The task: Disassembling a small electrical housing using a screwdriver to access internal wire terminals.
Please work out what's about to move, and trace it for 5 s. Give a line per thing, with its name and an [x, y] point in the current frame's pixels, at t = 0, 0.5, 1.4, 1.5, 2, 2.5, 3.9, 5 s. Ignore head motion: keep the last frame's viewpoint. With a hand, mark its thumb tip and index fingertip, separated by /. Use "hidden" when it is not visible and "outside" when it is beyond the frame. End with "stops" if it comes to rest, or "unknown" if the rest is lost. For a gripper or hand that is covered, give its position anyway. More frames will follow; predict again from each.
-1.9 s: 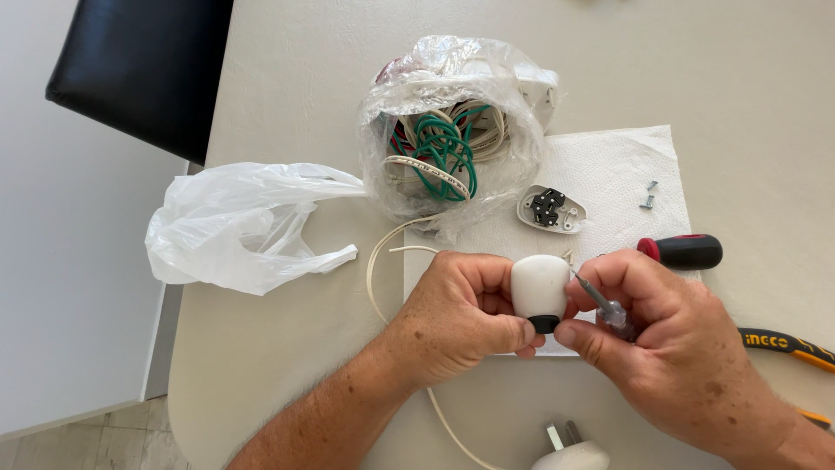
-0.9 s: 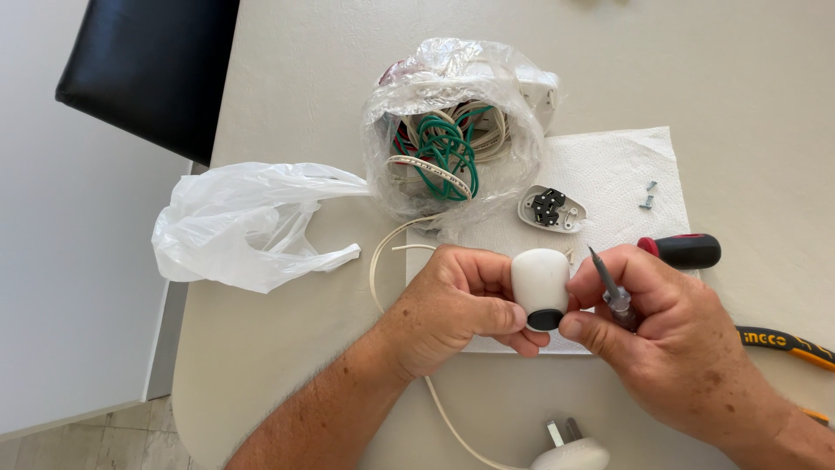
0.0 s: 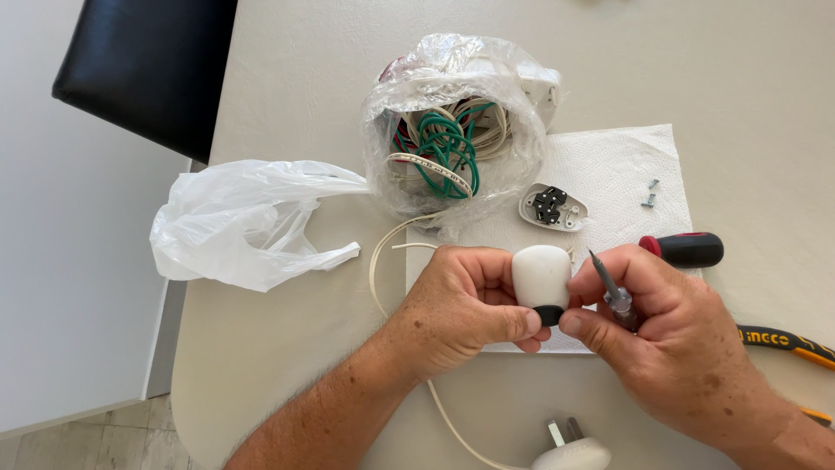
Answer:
white plastic plug housing: [540, 277] [542, 273] [541, 274] [542, 275] [538, 274] [541, 276] [538, 286] [559, 296]
black oval cap: [548, 315] [546, 308] [547, 306] [548, 306] [547, 308] [548, 311] [557, 320] [609, 307]
clear-handled tester screwdriver: [616, 298] [610, 303] [610, 310] [609, 310] [605, 311] [605, 312] [615, 324] [692, 292]
left hand: [543, 328]/[555, 298] [536, 320]/[555, 259] [538, 314]/[535, 235] [535, 312]/[536, 235] [537, 315]/[531, 235] [532, 313]/[537, 234] [544, 335]/[536, 258] [542, 337]/[573, 260]
right hand: [569, 321]/[583, 303] [570, 315]/[578, 297] [566, 317]/[552, 287] [567, 316]/[551, 291] [565, 322]/[549, 292] [563, 323]/[549, 298] [571, 336]/[566, 312] [605, 326]/[618, 296]

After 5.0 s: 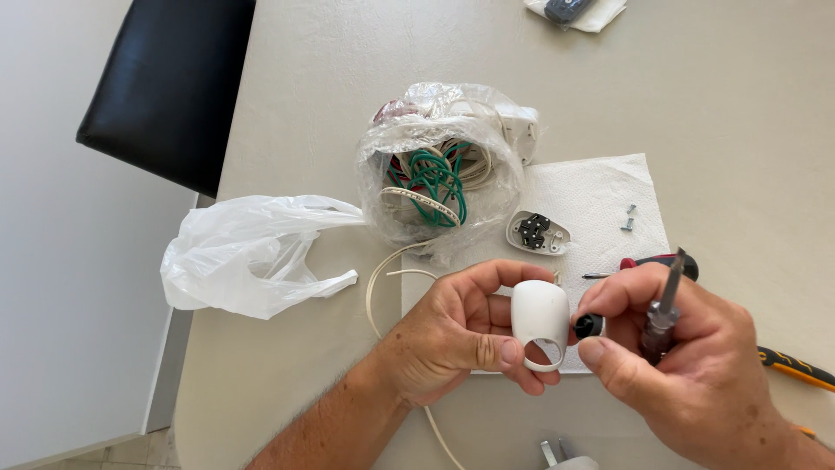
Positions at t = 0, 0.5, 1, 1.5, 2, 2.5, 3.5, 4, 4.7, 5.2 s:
white plastic plug housing: [539, 317] [531, 298] [524, 292] [525, 293] [520, 289] [521, 287] [527, 295] stops
black oval cap: [588, 326] [587, 319] [572, 312] [558, 322] [548, 323] [542, 315] [537, 327] [540, 334] [537, 333] [560, 279]
clear-handled tester screwdriver: [663, 311] [640, 296] [625, 291] [617, 300] [611, 297] [608, 306] [596, 317] [604, 312] [610, 309] [620, 302]
left hand: [522, 355]/[553, 283] [521, 321]/[539, 259] [511, 304]/[526, 253] [514, 306]/[529, 258] [515, 309]/[525, 257] [523, 328]/[521, 257] [536, 342]/[529, 262] [535, 345]/[535, 273] [525, 334]/[528, 265] [527, 331]/[526, 265]
right hand: [586, 345]/[597, 316] [579, 341]/[583, 315] [574, 329]/[572, 303] [570, 331]/[563, 307] [565, 329]/[562, 321] [560, 324]/[559, 309] [553, 330]/[564, 324] [554, 332]/[575, 340] [556, 332]/[570, 322] [564, 319]/[571, 311]

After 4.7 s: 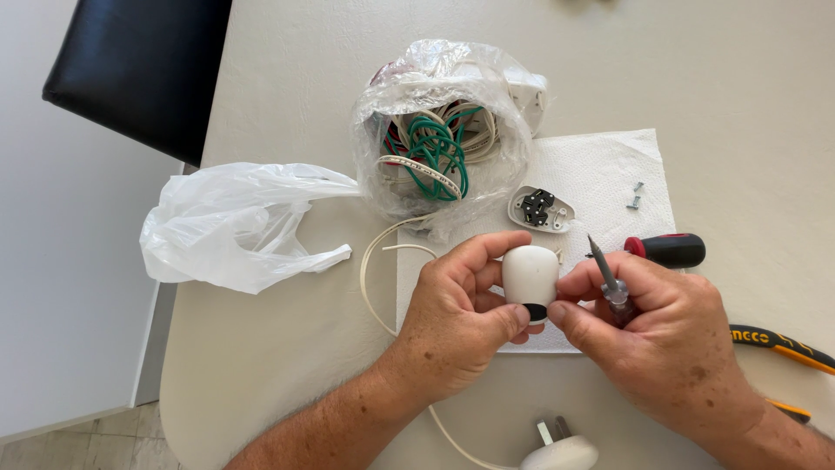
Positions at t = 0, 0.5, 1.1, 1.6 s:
white plastic plug housing: [530, 278] [525, 277] [491, 293] [490, 292]
black oval cap: [535, 312] [561, 257] stops
clear-handled tester screwdriver: [613, 289] [624, 281] [678, 226] [666, 229]
left hand: [526, 312]/[530, 241] [528, 309]/[527, 241] [480, 316]/[491, 267] [493, 317]/[475, 280]
right hand: [556, 311]/[571, 301] [565, 298]/[573, 289] [636, 234]/[641, 221] [632, 239]/[652, 213]

